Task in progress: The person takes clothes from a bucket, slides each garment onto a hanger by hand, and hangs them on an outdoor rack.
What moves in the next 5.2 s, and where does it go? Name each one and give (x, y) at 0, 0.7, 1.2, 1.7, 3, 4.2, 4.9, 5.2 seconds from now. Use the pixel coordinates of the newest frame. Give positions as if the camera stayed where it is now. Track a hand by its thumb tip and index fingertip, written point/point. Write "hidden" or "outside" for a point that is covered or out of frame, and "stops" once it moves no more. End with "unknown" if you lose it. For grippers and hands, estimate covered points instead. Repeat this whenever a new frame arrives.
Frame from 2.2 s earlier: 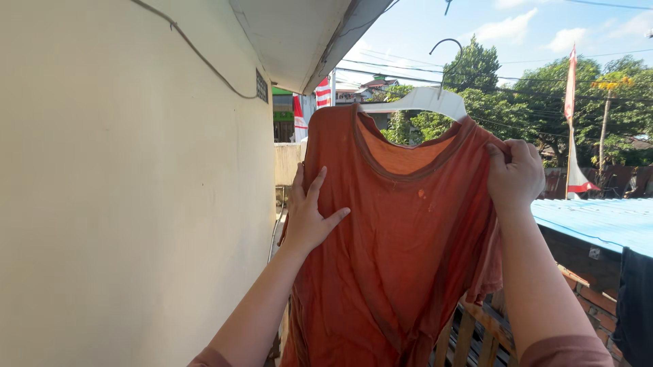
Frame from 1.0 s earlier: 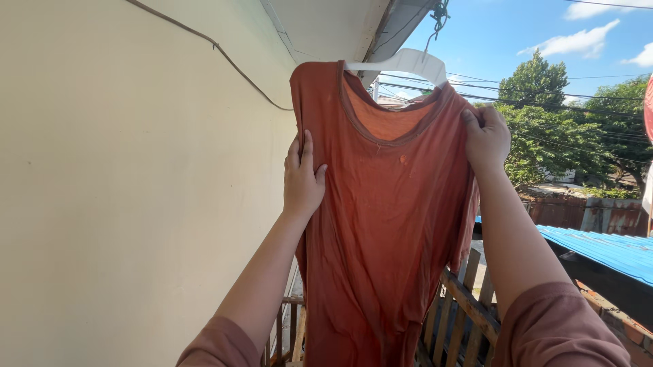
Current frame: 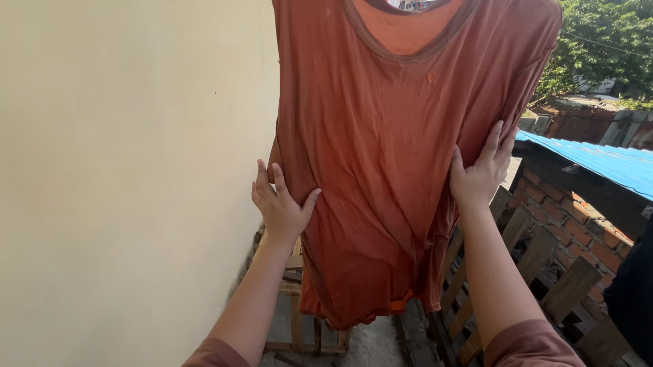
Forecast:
rust-orange T-shirt: (386, 148) (370, 238) (370, 238) (370, 238) hidden hidden hidden hidden
left hand: (318, 188)/(275, 163) (314, 329)/(314, 325) outside outside unknown
right hand: (452, 149)/(498, 120) outside outside outside unknown

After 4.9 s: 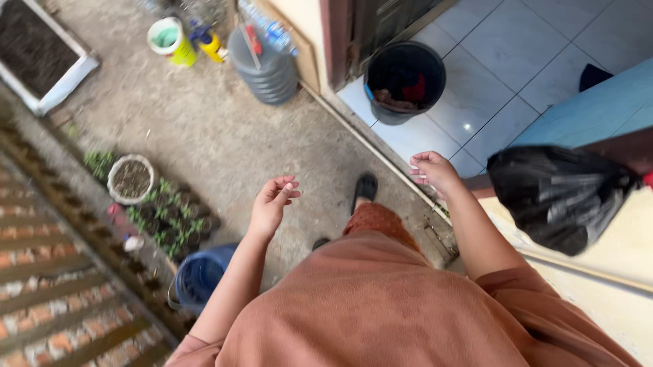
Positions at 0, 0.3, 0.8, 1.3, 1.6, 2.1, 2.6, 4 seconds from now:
maroon V-neck T-shirt: (413, 90) (413, 90) (413, 90) (413, 90) (429, 96) (417, 105) (419, 97) (401, 249)
left hand: (288, 186)/(291, 179) (331, 121)/(337, 120) (392, 87)/(390, 85) (396, 75)/(395, 74) (386, 63)/(389, 66) (378, 92)/(379, 94) (391, 81)/(392, 81) (439, 222)/(450, 240)
right hand: (412, 160)/(413, 159) (423, 123)/(419, 123) (442, 100)/(441, 101) (429, 83)/(437, 85) (425, 85)/(433, 82) (415, 90)/(415, 94) (446, 83)/(446, 85) (418, 230)/(453, 260)

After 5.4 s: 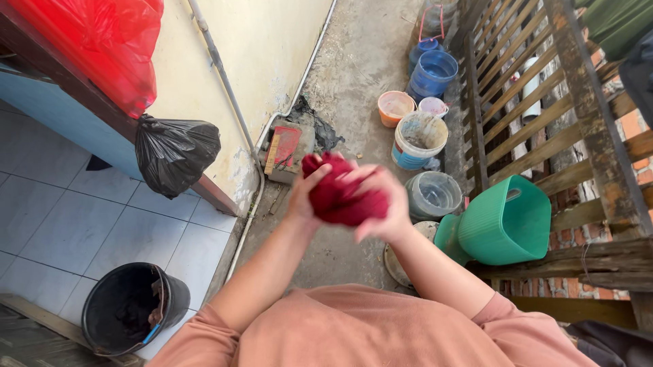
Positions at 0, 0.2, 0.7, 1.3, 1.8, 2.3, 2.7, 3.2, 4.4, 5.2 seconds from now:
maroon V-neck T-shirt: (342, 192) (385, 172) (372, 143) (355, 188) (311, 186) (335, 175) (345, 135) (327, 81) outside outside
left hand: (322, 156)/(346, 157) (386, 189)/(378, 183) (427, 192)/(426, 186) (323, 164)/(337, 165) (215, 172)/(228, 180) (317, 98)/(334, 107) (308, 36)/(325, 45) (308, 21)/(307, 12) outside outside
right hand: (361, 239)/(358, 195) (408, 127)/(385, 136) (381, 152)/(382, 149) (398, 157)/(368, 170) (427, 133)/(436, 117) (390, 148)/(401, 127) (368, 132)/(368, 129) (366, 86)/(383, 69) outside outside

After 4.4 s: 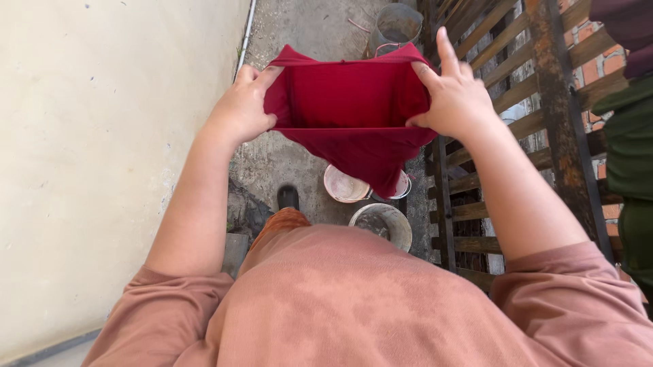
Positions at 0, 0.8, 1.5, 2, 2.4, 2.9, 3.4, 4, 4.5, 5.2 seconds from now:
maroon V-neck T-shirt: (349, 117) (303, 37) outside outside outside outside outside outside outside outside
left hand: (265, 110)/(276, 64) outside outside outside outside outside outside outside outside outside
right hand: (416, 117)/(418, 58) outside outside outside outside outside outside outside outside outside

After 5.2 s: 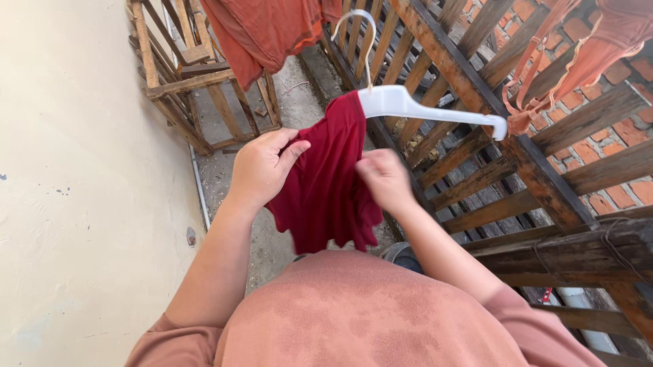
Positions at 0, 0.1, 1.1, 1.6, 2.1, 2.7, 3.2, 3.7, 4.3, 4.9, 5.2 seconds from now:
maroon V-neck T-shirt: (324, 178) (323, 176) (284, 171) (326, 176) (314, 175) (298, 162) (324, 187) (334, 171) (344, 161) (358, 180) (353, 201)
white plastic hanger: (388, 102) (386, 92) (340, 59) (380, 58) (361, 44) (316, 54) (333, 122) (336, 120) (367, 107) (388, 115) (355, 142)
left hand: (307, 144)/(299, 134) (305, 144)/(296, 133) (288, 124)/(283, 113) (315, 122)/(311, 115) (307, 119)/(307, 107) (258, 123)/(255, 109) (265, 160)/(263, 147) (267, 159)/(265, 149) (304, 147)/(301, 137) (298, 158)/(276, 107) (299, 164)/(297, 153)
right hand: (361, 164)/(360, 158) (347, 176)/(348, 166) (367, 158)/(373, 139) (337, 179)/(325, 182) (328, 165)/(331, 163) (369, 148)/(379, 143) (402, 153)/(403, 119) (436, 147)/(432, 105) (394, 146)/(402, 118) (426, 147)/(435, 131) (435, 157)/(433, 141)

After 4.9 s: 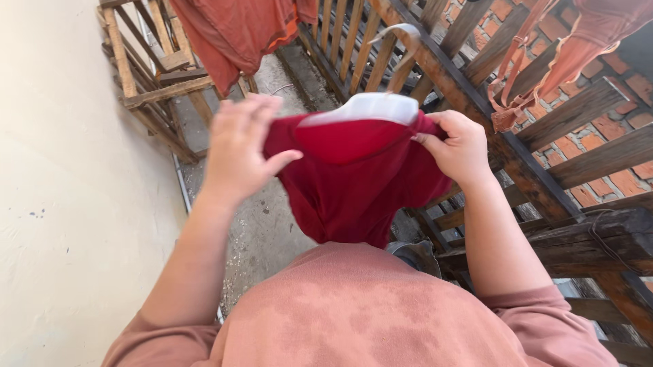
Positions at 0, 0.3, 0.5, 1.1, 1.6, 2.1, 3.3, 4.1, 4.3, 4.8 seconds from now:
maroon V-neck T-shirt: (352, 173) (349, 195) (347, 191) (342, 198) (330, 167) (280, 95) (284, 65) (267, 24) outside outside
white plastic hanger: (377, 108) (347, 135) (306, 125) (338, 146) (323, 61) outside outside outside outside hidden
left hand: (292, 154)/(267, 104) (293, 161)/(289, 150) (264, 165)/(260, 152) (285, 178)/(277, 161) (242, 159)/(188, 130) (226, 132)/(150, 91) (171, 33)/outside (163, 16)/outside outside unknown
right hand: (416, 138)/(424, 122) (425, 147)/(423, 132) (477, 116)/(478, 105) (402, 171)/(401, 154) (405, 87)/(414, 81) (402, 16)/(414, 17) (379, 8)/(395, 4) outside outside unknown

